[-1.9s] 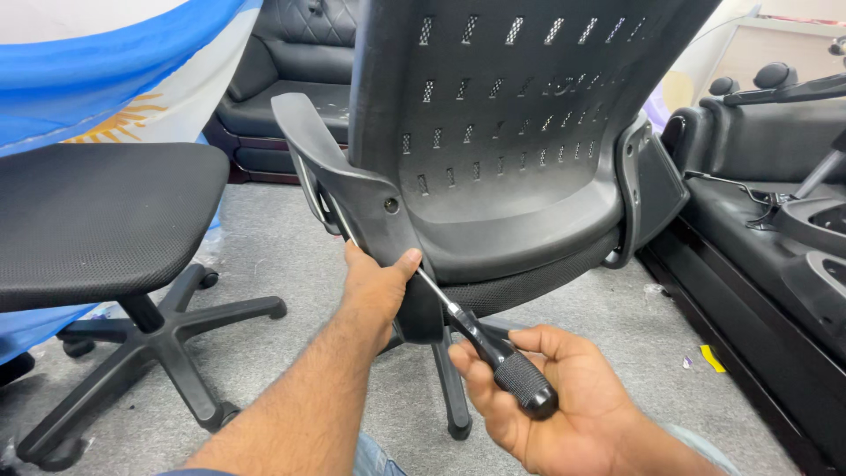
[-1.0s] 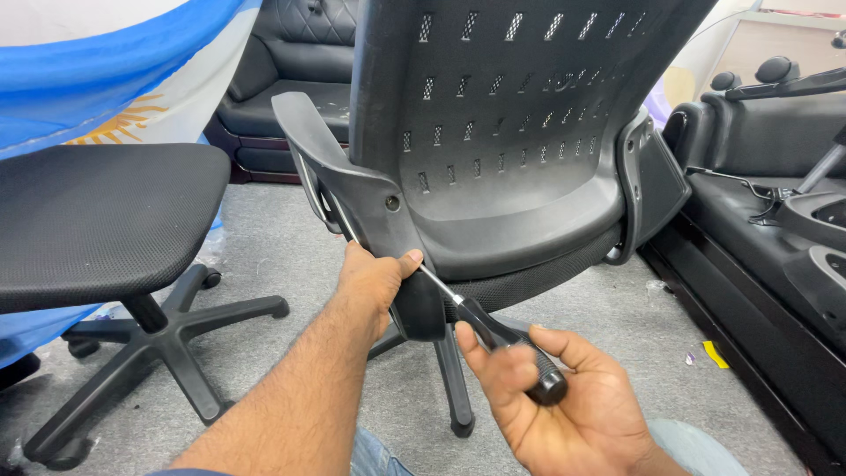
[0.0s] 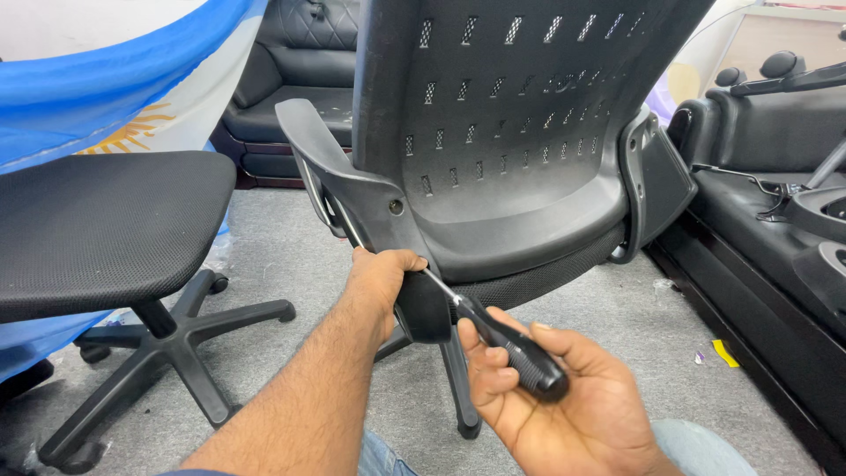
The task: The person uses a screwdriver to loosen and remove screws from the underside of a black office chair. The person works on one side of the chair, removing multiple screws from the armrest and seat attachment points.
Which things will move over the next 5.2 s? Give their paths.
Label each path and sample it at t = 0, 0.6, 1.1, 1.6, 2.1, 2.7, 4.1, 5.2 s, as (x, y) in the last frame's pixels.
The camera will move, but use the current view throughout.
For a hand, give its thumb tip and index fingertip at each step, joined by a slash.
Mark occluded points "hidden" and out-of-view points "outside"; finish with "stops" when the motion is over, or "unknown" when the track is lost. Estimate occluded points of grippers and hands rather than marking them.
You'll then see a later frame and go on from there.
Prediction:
black-handled screwdriver: (497, 336) (476, 344) (486, 335) (495, 332) (494, 339) (489, 345) (491, 345) (485, 322)
left hand: (418, 262)/(382, 255) (416, 265)/(380, 249) (417, 264)/(381, 245) (413, 268)/(384, 244) (412, 269)/(382, 247) (413, 270)/(385, 247) (411, 270)/(386, 250) (409, 267)/(349, 241)
right hand: (536, 332)/(486, 321) (466, 391)/(467, 356) (519, 340)/(486, 328) (509, 325)/(487, 348) (506, 326)/(483, 344) (494, 317)/(481, 351) (514, 336)/(489, 366) (500, 316)/(485, 338)

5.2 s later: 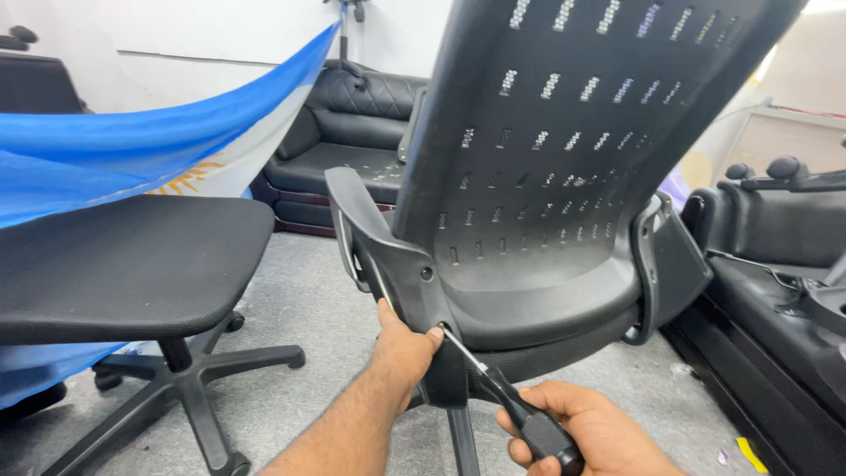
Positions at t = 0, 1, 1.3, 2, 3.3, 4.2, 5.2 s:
black-handled screwdriver: (512, 401) (511, 419) (502, 406) (503, 413) (506, 415) stops
right hand: (526, 397)/(511, 418) (527, 407)/(503, 434) (524, 400)/(505, 424) (489, 437)/(500, 401) (517, 418)/(519, 431) (533, 405)/(504, 433) (522, 418)/(507, 439)

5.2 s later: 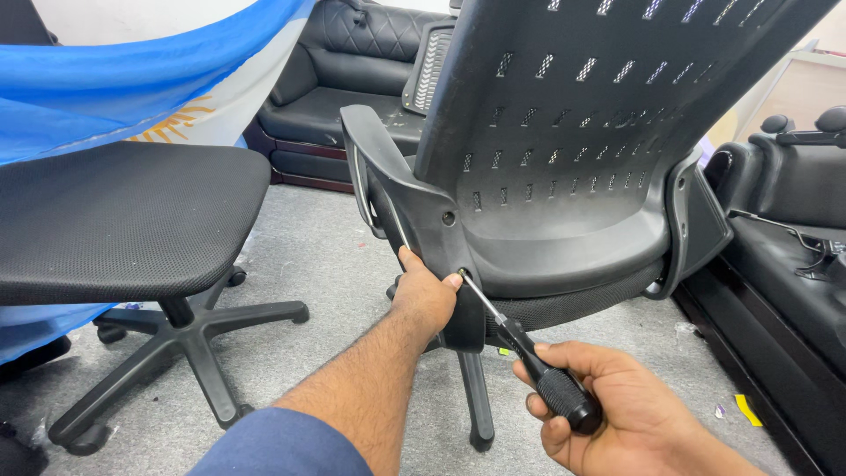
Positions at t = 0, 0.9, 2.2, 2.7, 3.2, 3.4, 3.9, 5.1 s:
black-handled screwdriver: (530, 354) (530, 351) (535, 345) (539, 346) (539, 346) (538, 345) (540, 346) (543, 338)
right hand: (549, 352)/(531, 372) (534, 346)/(525, 353) (546, 340)/(538, 346) (564, 344)/(550, 361) (563, 348)/(539, 361) (553, 339)/(546, 353) (552, 335)/(514, 358) (564, 328)/(535, 345)

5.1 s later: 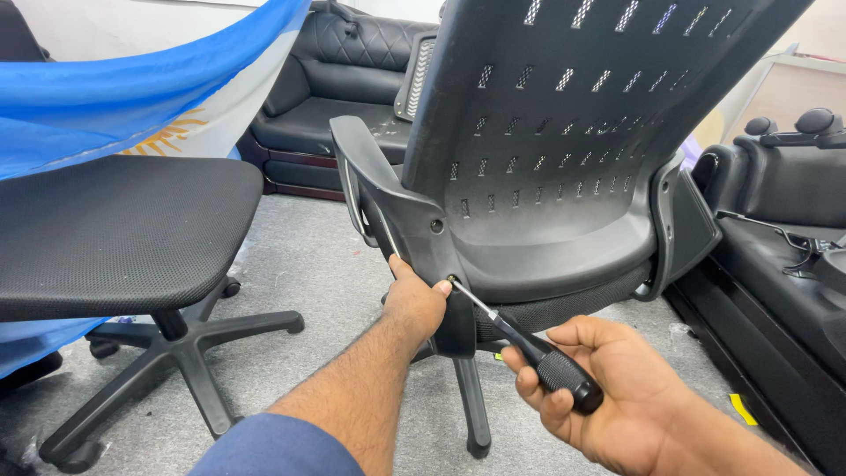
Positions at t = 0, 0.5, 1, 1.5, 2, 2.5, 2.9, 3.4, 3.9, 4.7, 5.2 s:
black-handled screwdriver: (526, 345) (531, 328) (522, 339) (524, 331) (538, 326) (534, 322) (529, 322) (532, 327) (531, 328) (533, 320) (528, 320)
right hand: (547, 335)/(518, 352) (575, 322)/(531, 334) (540, 347)/(513, 325) (520, 325)/(513, 310) (585, 309)/(568, 344) (535, 366)/(532, 316) (554, 324)/(547, 327) (536, 358)/(532, 282) (554, 362)/(542, 328) (559, 369)/(550, 326) (542, 327)/(543, 303)

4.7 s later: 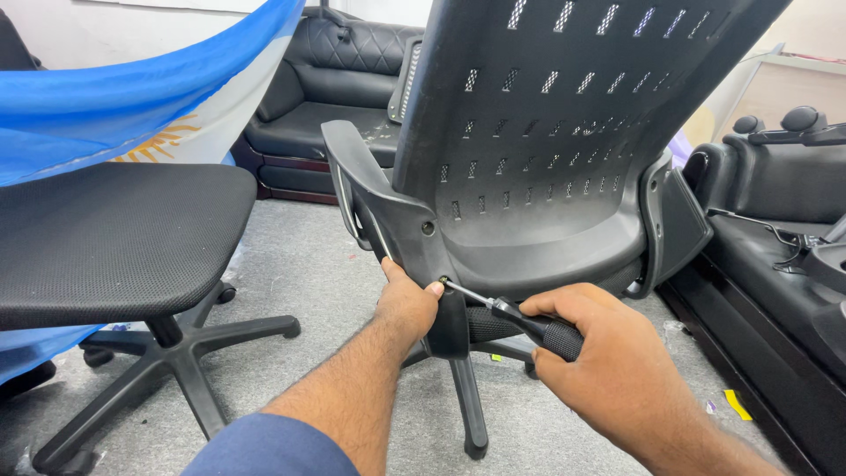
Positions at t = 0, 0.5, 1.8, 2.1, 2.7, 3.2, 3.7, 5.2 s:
right hand: (548, 367)/(540, 325) (531, 326)/(532, 303) (537, 333)/(532, 325) (534, 364)/(520, 325) (533, 357)/(518, 326) (531, 325)/(527, 325) (526, 362)/(516, 308) (513, 363)/(520, 312)

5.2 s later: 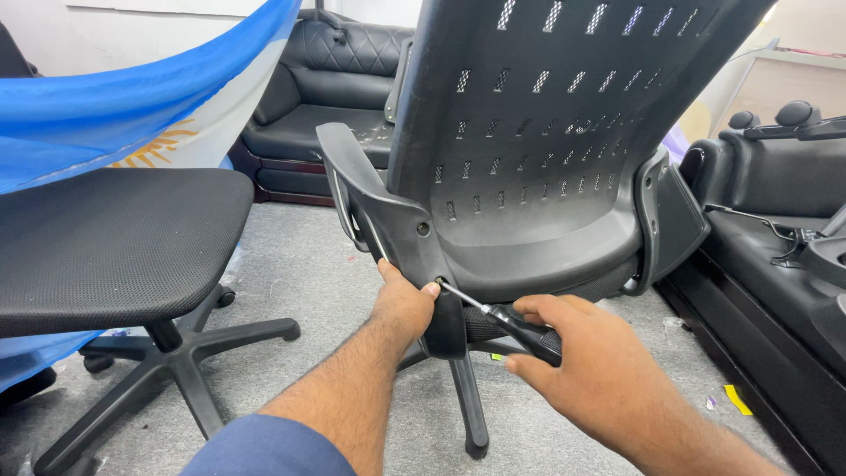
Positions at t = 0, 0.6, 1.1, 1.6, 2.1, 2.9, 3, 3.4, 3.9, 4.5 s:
left hand: (431, 288)/(378, 262) (429, 287)/(377, 261) (431, 289)/(376, 262) (437, 291)/(378, 265) (436, 292)/(375, 266) (438, 288)/(380, 261) (438, 288)/(379, 260) (436, 287)/(378, 260) (438, 288)/(382, 261) (433, 311)/(436, 326)
right hand: (511, 362)/(517, 311) (530, 363)/(513, 325) (536, 364)/(525, 335) (537, 335)/(554, 330) (534, 356)/(534, 314) (515, 334)/(528, 311) (511, 337)/(524, 309) (523, 326)/(531, 329) (494, 358)/(513, 313) (530, 356)/(531, 323)

